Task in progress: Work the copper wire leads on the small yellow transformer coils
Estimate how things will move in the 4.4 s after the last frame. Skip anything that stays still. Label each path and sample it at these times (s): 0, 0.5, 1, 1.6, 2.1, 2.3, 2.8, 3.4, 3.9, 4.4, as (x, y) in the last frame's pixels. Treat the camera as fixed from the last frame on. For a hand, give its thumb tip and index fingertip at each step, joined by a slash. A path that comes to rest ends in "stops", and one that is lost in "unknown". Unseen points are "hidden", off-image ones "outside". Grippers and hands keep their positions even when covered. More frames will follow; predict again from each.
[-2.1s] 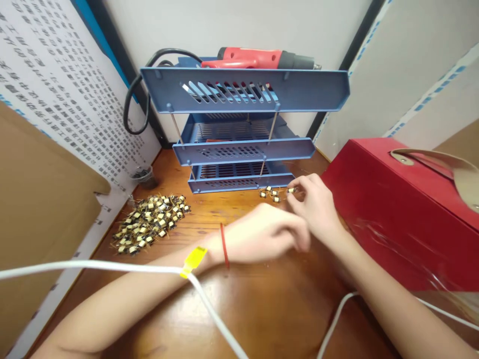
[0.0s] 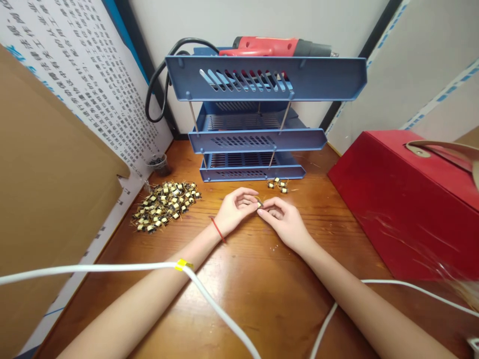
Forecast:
left hand: (261, 207)/(257, 196) (263, 209)/(259, 199) (265, 210)/(260, 201) (262, 202)/(259, 204) (265, 209)/(261, 200) (264, 207)/(261, 200) (265, 207)/(259, 207) (258, 214)/(251, 214) (265, 206)/(260, 204) (261, 205)/(259, 203)
right hand: (259, 211)/(261, 210) (258, 210)/(258, 202) (260, 209)/(262, 209) (266, 204)/(268, 208) (268, 202)/(271, 208) (267, 202)/(270, 209) (266, 203)/(270, 210) (268, 203)/(270, 208) (263, 207)/(265, 207) (263, 206)/(266, 209)

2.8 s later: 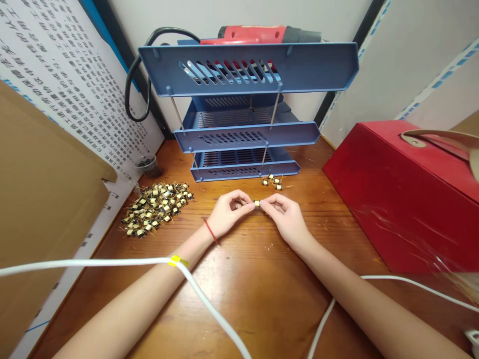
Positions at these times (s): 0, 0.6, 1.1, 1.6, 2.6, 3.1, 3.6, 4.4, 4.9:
left hand: (258, 206)/(252, 206) (250, 213)/(244, 214) (258, 205)/(254, 202) (253, 204)/(252, 202) (250, 198)/(248, 201) (251, 201)/(250, 202) (252, 202)/(250, 203) (252, 201)/(248, 202) (254, 205)/(253, 204)

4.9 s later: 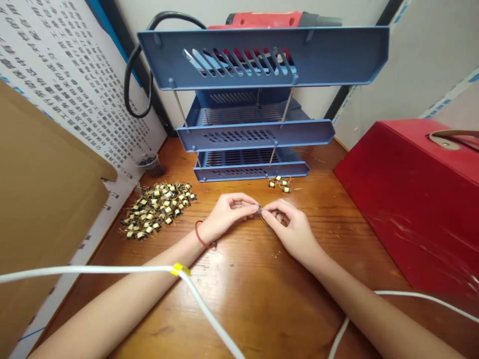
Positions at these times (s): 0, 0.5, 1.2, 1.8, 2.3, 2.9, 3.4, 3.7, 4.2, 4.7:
small yellow transformer coil: (259, 209) (261, 210) (260, 217) (259, 219) (260, 214) (261, 212) (261, 212) (261, 212) (263, 214) (263, 219)
left hand: (261, 209)/(259, 208) (261, 210)/(261, 210) (261, 217)/(259, 219) (262, 218)/(259, 221) (263, 212)/(258, 218) (265, 209)/(260, 211) (264, 209)/(259, 212) (264, 210)/(259, 213) (267, 212)/(261, 215) (266, 219)/(261, 222)

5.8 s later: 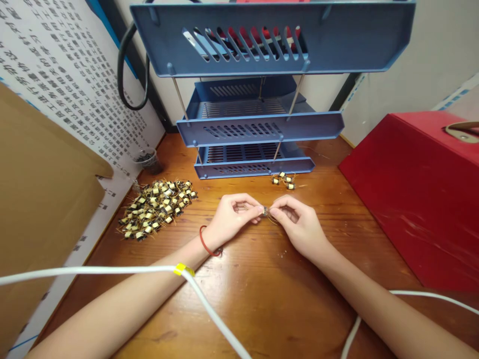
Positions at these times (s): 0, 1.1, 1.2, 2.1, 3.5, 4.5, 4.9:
left hand: (269, 210)/(264, 212) (269, 218)/(264, 219) (269, 219)/(265, 219) (268, 207)/(264, 207) (268, 211)/(266, 210) (269, 212)/(265, 212) (270, 220)/(268, 219)

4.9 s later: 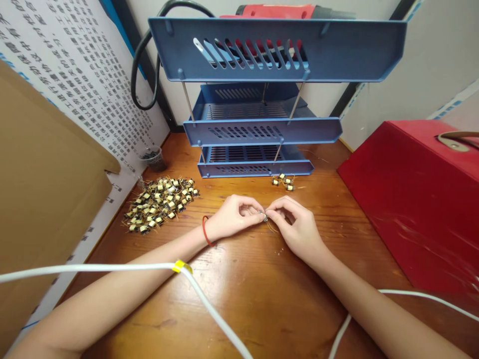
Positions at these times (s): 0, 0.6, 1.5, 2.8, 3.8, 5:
left hand: (268, 219)/(266, 218) (267, 212)/(265, 209) (268, 215)/(265, 212) (265, 223)/(262, 220) (266, 210)/(257, 210) (266, 214)/(260, 212)

